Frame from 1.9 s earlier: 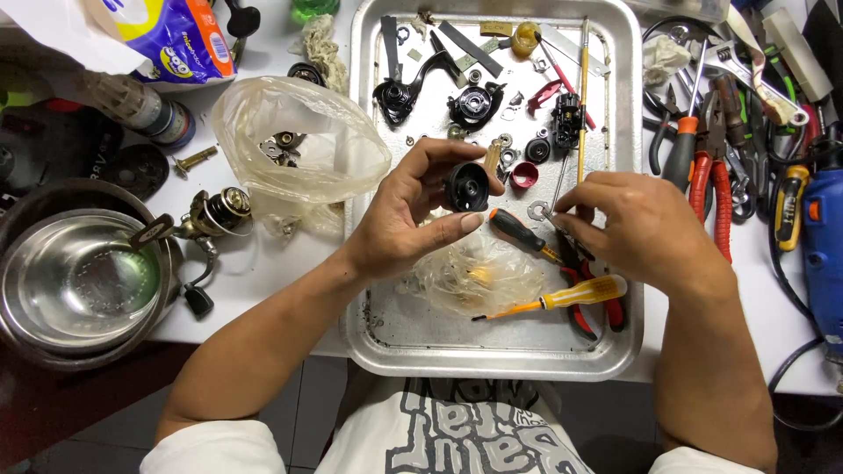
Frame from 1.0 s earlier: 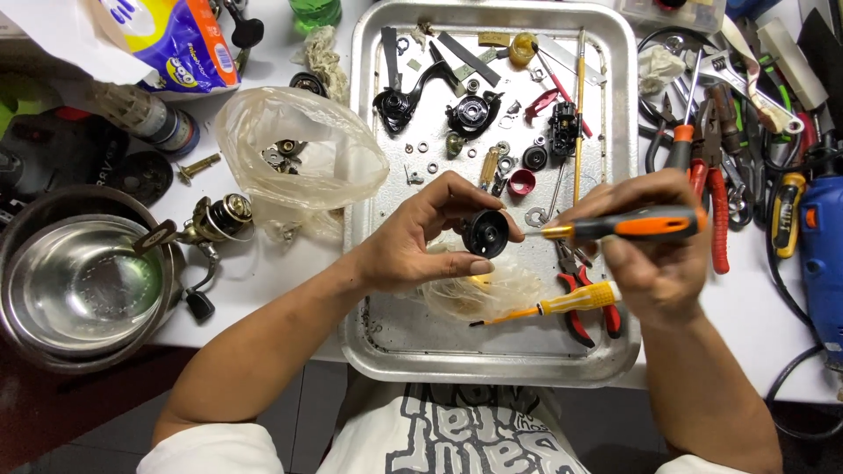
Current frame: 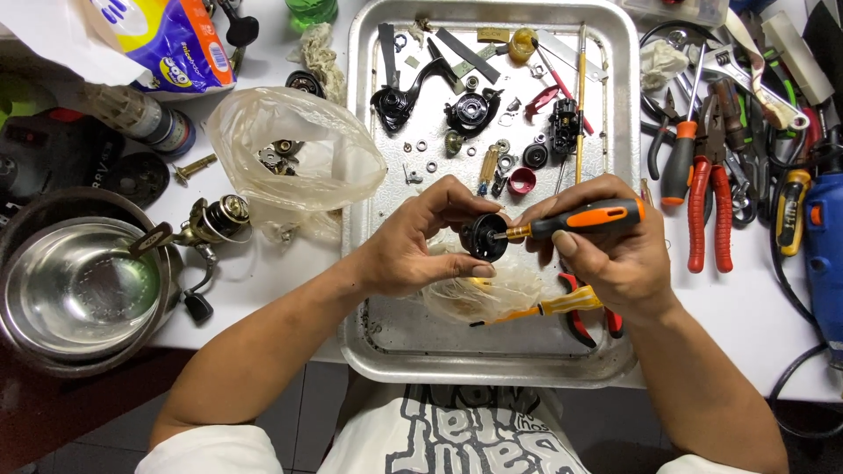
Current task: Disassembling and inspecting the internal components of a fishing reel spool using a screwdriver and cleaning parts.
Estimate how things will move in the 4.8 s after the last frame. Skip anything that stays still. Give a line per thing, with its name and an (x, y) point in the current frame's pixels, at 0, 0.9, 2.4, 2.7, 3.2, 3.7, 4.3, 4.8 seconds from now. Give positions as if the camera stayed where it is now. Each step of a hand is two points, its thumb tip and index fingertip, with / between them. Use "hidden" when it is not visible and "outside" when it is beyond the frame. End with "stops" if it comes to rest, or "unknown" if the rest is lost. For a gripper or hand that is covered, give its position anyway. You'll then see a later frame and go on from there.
black round reel spool part: (485, 237) (480, 227) (481, 236) (481, 245) (482, 251) (483, 259) (478, 268) (478, 298)
black and orange screwdriver with brass collar: (570, 221) (616, 203) (595, 247) (582, 262) (575, 268) (579, 274) (571, 295) (566, 286)
left hand: (488, 277)/(493, 212) (487, 264)/(481, 207) (470, 263)/(491, 216) (467, 272)/(489, 223) (466, 273)/(496, 233) (462, 265)/(510, 254) (458, 267)/(502, 257) (457, 291)/(502, 295)
right hand: (557, 238)/(554, 210) (611, 211)/(611, 191) (576, 261)/(590, 231) (570, 274)/(580, 243) (557, 277)/(570, 250) (567, 286)/(570, 255) (551, 305)/(553, 272) (556, 304)/(541, 280)

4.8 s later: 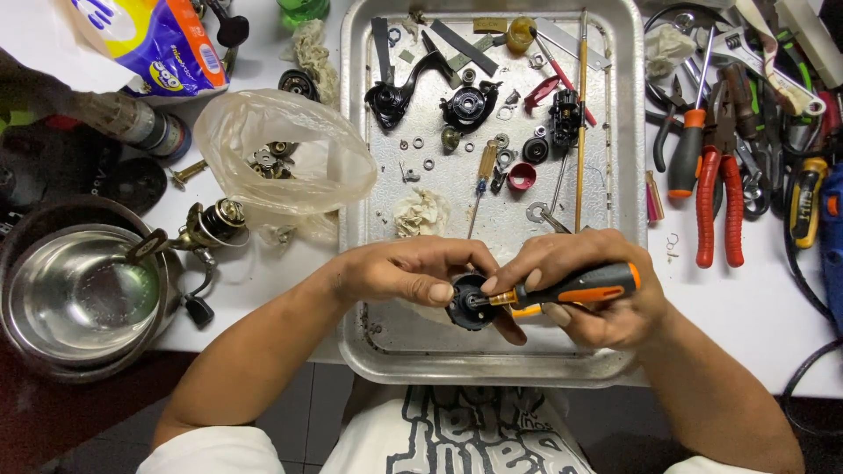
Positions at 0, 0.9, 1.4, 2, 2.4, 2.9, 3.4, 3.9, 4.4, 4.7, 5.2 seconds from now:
black round reel spool part: (470, 302) (477, 287) (481, 279) (484, 279) (484, 277) (475, 252) (469, 231) (467, 229) (468, 235) (471, 231) (475, 232)
black and orange screwdriver with brass collar: (560, 290) (568, 305) (566, 257) (581, 289) (571, 285) (564, 266) (544, 251) (527, 256) (533, 260) (537, 264) (543, 263)
left hand: (447, 296)/(496, 297) (460, 325)/(483, 267) (464, 308)/(485, 258) (465, 310)/(485, 253) (467, 309)/(487, 253) (461, 285)/(463, 230) (466, 256)/(473, 211) (459, 252)/(471, 207) (457, 249)/(488, 213) (465, 244)/(509, 213) (463, 236)/(508, 219)
right hand: (550, 308)/(534, 284) (540, 315)/(549, 281) (550, 273)/(552, 243) (560, 302)/(567, 266) (544, 296)/(551, 263) (545, 280)/(551, 251) (521, 262)/(527, 236) (514, 255)/(500, 229) (521, 258)/(503, 235) (512, 257)/(497, 236) (514, 267)/(500, 240)

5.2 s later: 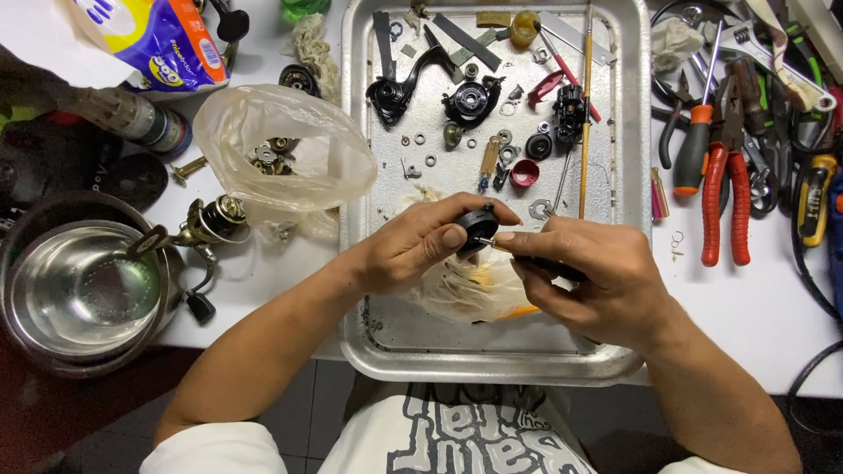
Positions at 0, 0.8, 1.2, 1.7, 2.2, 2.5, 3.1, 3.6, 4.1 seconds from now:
black round reel spool part: (476, 230) (476, 228) (465, 219) (463, 216) (458, 219) (454, 222) (495, 229) (496, 247) (489, 258)
black and orange screwdriver with brass collar: (544, 262) (547, 257) (561, 243) (579, 215) (564, 212) (570, 228) (555, 238) (558, 244) (558, 263)
left hand: (463, 235)/(509, 218) (465, 245)/(507, 212) (444, 220)/(502, 204) (434, 203)/(503, 198) (430, 212)/(482, 211) (433, 227)/(468, 210) (492, 252)/(485, 248) (504, 281)/(500, 207) (505, 283)/(504, 226)
right hand: (515, 266)/(501, 239) (516, 260)/(499, 236) (537, 253)/(529, 225) (570, 227)/(556, 182) (554, 228)/(554, 183) (551, 240)/(546, 203) (519, 242)/(513, 232) (520, 251)/(517, 251) (536, 268)/(529, 247)

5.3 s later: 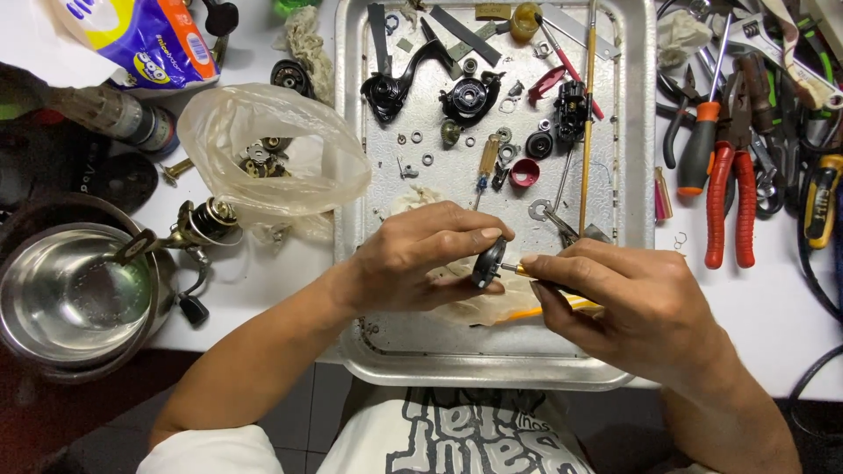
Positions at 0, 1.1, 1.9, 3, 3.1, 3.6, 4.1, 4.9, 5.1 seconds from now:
black round reel spool part: (489, 262) (483, 265) (484, 273) (485, 237) (484, 237) (476, 252) (479, 242) (484, 226) (479, 226)
black and orange screwdriver with brass collar: (553, 283) (560, 269) (548, 256) (567, 233) (564, 243) (481, 247) (449, 250) (497, 195) (493, 195)
left hand: (498, 294)/(498, 236) (492, 300)/(491, 236) (503, 306)/(488, 244) (490, 267)/(492, 200) (493, 269)/(498, 208) (480, 269)/(489, 240) (489, 255)/(473, 256) (533, 245)/(526, 229) (516, 226)/(496, 217)
right hand: (533, 285)/(526, 261) (518, 275)/(513, 263) (527, 266)/(512, 261) (539, 251)/(556, 211) (527, 256)/(552, 210) (441, 258)/(452, 222) (431, 247)/(426, 231) (464, 211)/(488, 174) (479, 211)/(483, 182)

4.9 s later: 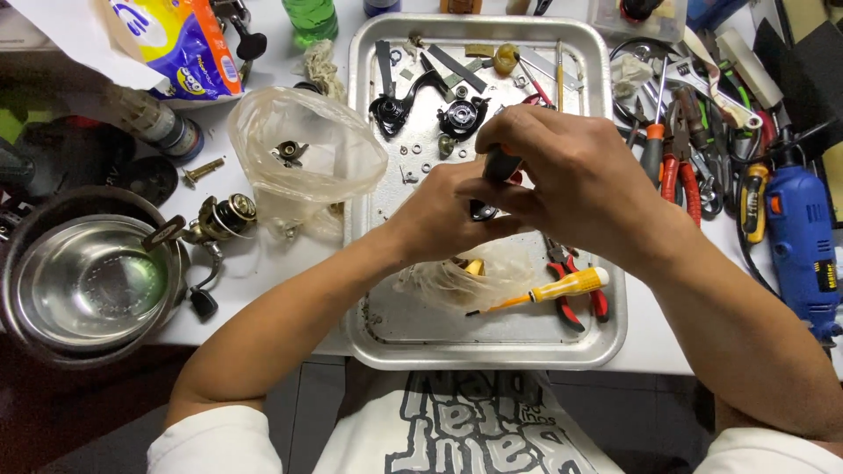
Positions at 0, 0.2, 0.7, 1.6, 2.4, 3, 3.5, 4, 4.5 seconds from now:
black and orange screwdriver with brass collar: (499, 167) (492, 177) (473, 174) (476, 180) (484, 193) (476, 183) (486, 163) (477, 193) (484, 177)
large red-handled combination pliers: (678, 166) (678, 166) (678, 166) (821, 132) (554, 163) (553, 164) (757, 106) (554, 166) (743, 148)
left hand: (525, 223)/(519, 209) (511, 208)/(492, 203) (491, 188)/(462, 213) (487, 194)/(469, 214) (496, 189)/(484, 203) (496, 183)/(474, 202) (500, 178)/(466, 200) (499, 189)/(481, 202) (500, 191)/(479, 199)
right hand: (471, 183)/(492, 149) (482, 188)/(487, 157) (675, 85)/(701, 54) (819, 146)/(795, 103) (591, 164)/(570, 101) (621, 139)/(586, 88) (714, 120)/(702, 73) (601, 169)/(579, 108) (651, 149)/(621, 107)

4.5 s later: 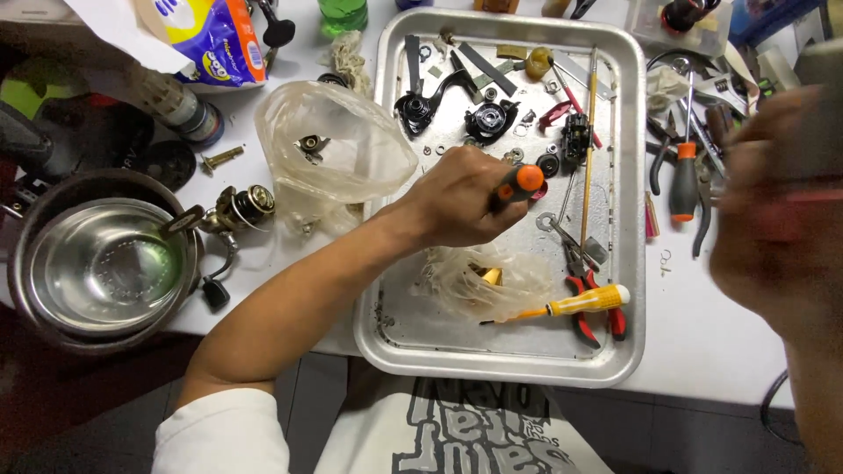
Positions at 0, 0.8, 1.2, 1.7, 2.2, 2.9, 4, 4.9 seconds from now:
black round reel spool part: hidden hidden (486, 192) (492, 201) (492, 204) (503, 252) (491, 220) hidden
black and orange screwdriver with brass collar: (514, 188) (508, 204) (464, 111) (458, 130) (450, 135) (516, 186) (527, 234) (517, 248)
large red-handled combination pliers: (803, 184) (580, 186) (725, 116) (700, 175) (698, 179) (674, 173) stops
left hand: (530, 204)/(507, 210) (531, 206)/(512, 210) (523, 143)/(507, 204) (511, 122)/(520, 205) (504, 125)/(521, 203) (549, 209)/(519, 258) (496, 163)/(510, 204) (510, 195)/(509, 217)
right hand: (703, 178)/(673, 130) (676, 175)/(656, 152) (717, 155)/(742, 86) (677, 206)/(725, 166) (670, 212)/(724, 170) (519, 155)/(497, 148) (508, 226)/(528, 230) (495, 248)/(522, 252)

